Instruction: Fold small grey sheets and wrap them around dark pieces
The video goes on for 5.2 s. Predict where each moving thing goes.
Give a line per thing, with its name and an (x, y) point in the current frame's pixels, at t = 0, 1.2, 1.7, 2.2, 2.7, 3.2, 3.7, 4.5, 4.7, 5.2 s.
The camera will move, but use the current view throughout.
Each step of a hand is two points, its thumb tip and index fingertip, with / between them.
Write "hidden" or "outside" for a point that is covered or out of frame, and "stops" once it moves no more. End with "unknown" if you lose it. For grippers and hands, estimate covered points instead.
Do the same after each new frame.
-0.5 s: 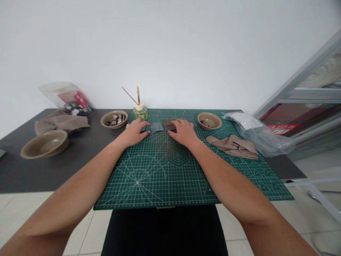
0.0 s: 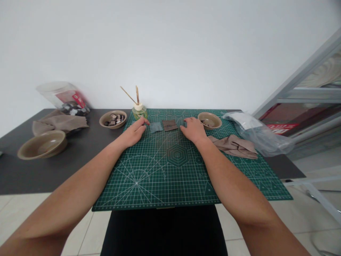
small grey sheet: (185, 124) (167, 122) (162, 128) stops
left hand: (146, 126)/(150, 126) (157, 135)/(153, 130) (159, 137)/(155, 134) (158, 139)/(153, 136) (158, 140)/(153, 137) (157, 141)/(153, 137) (156, 141)/(153, 139) (159, 140)/(152, 137) (161, 139)/(153, 135) (160, 138)/(153, 134)
right hand: (182, 125)/(184, 121) (162, 125)/(167, 118) (155, 128)/(159, 130) (154, 131)/(161, 133) (152, 133)/(160, 133) (152, 134)/(158, 133) (151, 134)/(157, 133) (152, 134)/(157, 133) (154, 131)/(158, 132) (154, 130)/(157, 132)

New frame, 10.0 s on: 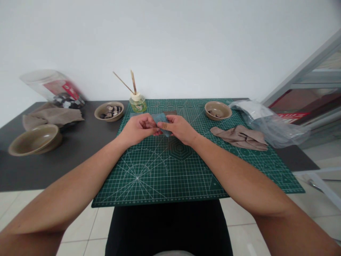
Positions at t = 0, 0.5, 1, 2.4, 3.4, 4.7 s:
right hand: (155, 125)/(157, 126) (155, 124)/(157, 126) (155, 126)/(155, 126) (159, 117)/(160, 120) (157, 123)/(159, 125) (158, 121)/(159, 124)

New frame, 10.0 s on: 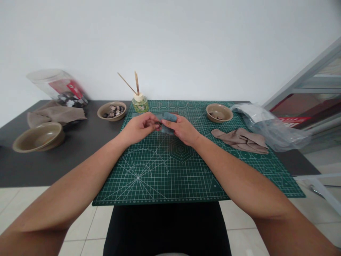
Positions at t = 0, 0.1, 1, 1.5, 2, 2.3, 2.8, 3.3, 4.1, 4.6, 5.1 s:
left hand: (160, 127)/(158, 124) (160, 128)/(158, 125) (159, 131)/(156, 127) (159, 132)/(155, 131) (160, 133)/(154, 129) (161, 131)/(154, 128) (161, 132)/(157, 127) (160, 132)/(154, 128) stops
right hand: (160, 121)/(161, 123) (160, 121)/(162, 122) (156, 125)/(158, 128) (154, 127)/(158, 130) (156, 127)/(158, 129) (157, 124)/(158, 128) (158, 122)/(160, 129) unknown

